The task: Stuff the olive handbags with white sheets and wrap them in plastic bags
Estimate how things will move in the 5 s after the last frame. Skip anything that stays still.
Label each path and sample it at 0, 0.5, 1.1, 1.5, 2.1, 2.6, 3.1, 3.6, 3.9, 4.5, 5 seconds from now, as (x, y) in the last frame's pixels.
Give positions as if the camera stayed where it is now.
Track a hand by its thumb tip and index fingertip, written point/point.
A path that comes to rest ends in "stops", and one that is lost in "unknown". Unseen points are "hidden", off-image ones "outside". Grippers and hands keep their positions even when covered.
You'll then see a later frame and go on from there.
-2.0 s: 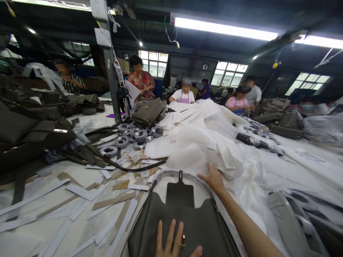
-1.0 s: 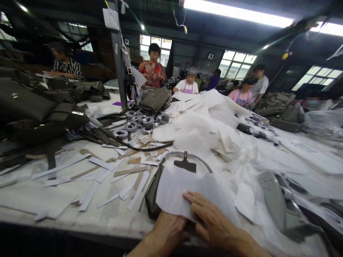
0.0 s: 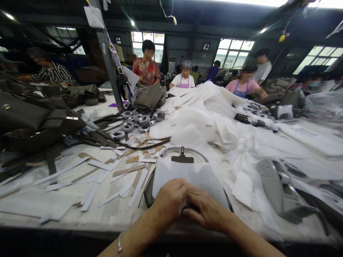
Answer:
olive handbag: (183, 186) (183, 186) (183, 186) (183, 186) (185, 189) (186, 191) (185, 190) (185, 193) (185, 193) (184, 194) (180, 193)
thin white wrapping sheet: (186, 183) (186, 184) (186, 182) (186, 183) (185, 191) (187, 194) (188, 194) (185, 197) (184, 198) (178, 191) (178, 191)
left hand: (186, 199)/(192, 194) (181, 200)/(188, 200) (182, 202)/(185, 202) (182, 180)/(185, 178) (180, 173)/(178, 173) (177, 167)/(173, 170) (174, 166)/(173, 169) (164, 169)/(170, 167) (165, 169)/(174, 168) (186, 208)/(193, 203) (190, 221)/(189, 206)
right hand: (187, 209)/(181, 202) (187, 191)/(187, 193) (186, 196)/(182, 194) (190, 176)/(187, 179) (188, 172)/(190, 175) (189, 167)/(194, 174) (194, 167)/(190, 161) (197, 179)/(185, 174) (188, 185)/(185, 182) (188, 187)/(186, 185) (186, 200)/(184, 205)

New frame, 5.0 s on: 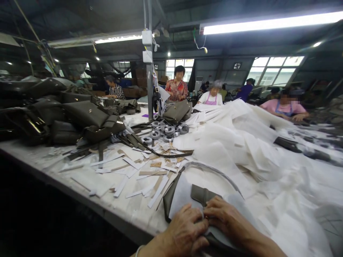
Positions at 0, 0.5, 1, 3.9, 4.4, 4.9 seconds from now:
olive handbag: (199, 211) (196, 205) (198, 204) (206, 202) stops
white rectangular foam pad: hidden hidden hidden hidden (201, 204) (207, 210)
left hand: (209, 245)/(210, 227) (205, 226)/(205, 224) (209, 227)/(205, 221) unknown
right hand: (207, 219)/(204, 224) (202, 212)/(209, 220) (205, 213)/(208, 220) (262, 156)/(261, 149) (231, 225)/(210, 205) (220, 225)/(209, 209)

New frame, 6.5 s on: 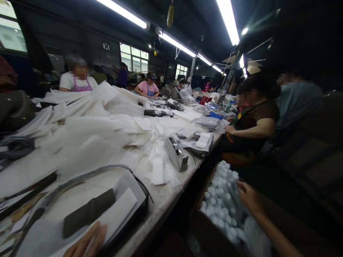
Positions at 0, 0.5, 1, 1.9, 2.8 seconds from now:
olive handbag: (94, 221) (94, 221) (90, 233) (90, 238) (92, 231)
thin white wrapping sheet: (94, 223) (94, 223) (90, 227) stops
white rectangular foam pad: hidden (92, 239) (106, 222) (91, 243) (94, 234)

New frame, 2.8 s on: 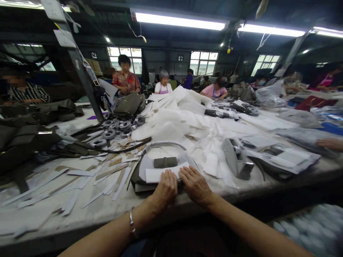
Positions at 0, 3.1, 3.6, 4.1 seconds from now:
translucent paper strip: hidden (216, 145) (197, 147) (180, 169)
right hand: (183, 181)/(178, 174) (216, 149)/(216, 151) (198, 137)/(191, 139) (179, 175)/(183, 180)

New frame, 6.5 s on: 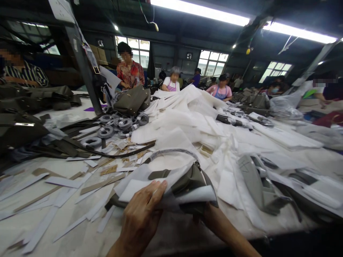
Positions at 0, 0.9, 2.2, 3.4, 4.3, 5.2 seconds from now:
olive handbag: (166, 188) (168, 195) stops
thin white wrapping sheet: (158, 180) (170, 191) stops
white rectangular foam pad: (147, 187) (173, 202) (173, 202) (172, 200) (173, 201) (175, 201)
white foam roll: (174, 200) hidden (171, 221) stops
translucent paper strip: (174, 187) (199, 216) (198, 200) (194, 218) (196, 226) (203, 247)
left hand: (151, 203)/(165, 185) (179, 221)/(190, 208) (187, 221)/(191, 206) (182, 219)/(197, 213) (182, 225)/(199, 218) (183, 221)/(195, 215)
right hand: (190, 204)/(191, 209) (210, 224)/(203, 222) (208, 194)/(204, 193) (178, 172)/(189, 176) outside/(191, 252) outside

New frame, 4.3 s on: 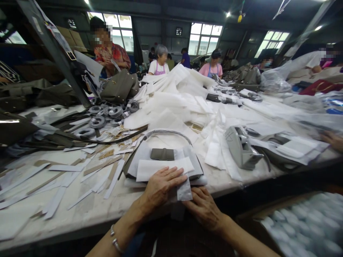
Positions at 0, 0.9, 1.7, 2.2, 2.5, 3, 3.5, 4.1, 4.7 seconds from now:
translucent paper strip: (184, 184) (188, 195) (183, 198) (181, 166) (182, 164) (183, 162) (182, 163) (184, 162) (179, 163)
piece of clear tape: hidden hidden hidden hidden hidden hidden (250, 150) (261, 156) (182, 166)
left hand: (172, 185)/(186, 178) (173, 182)/(182, 176) (179, 181)/(185, 179) (180, 183)/(183, 177) (176, 175)/(180, 170) (183, 182)/(186, 174) stops
right hand: (189, 204)/(180, 201) (198, 202)/(189, 205) (195, 220)/(187, 225) (182, 168)/(185, 174) (183, 168)/(184, 171) (184, 160)/(182, 152) (255, 145)/(257, 151) (263, 155)/(264, 161) (188, 170)/(190, 169)

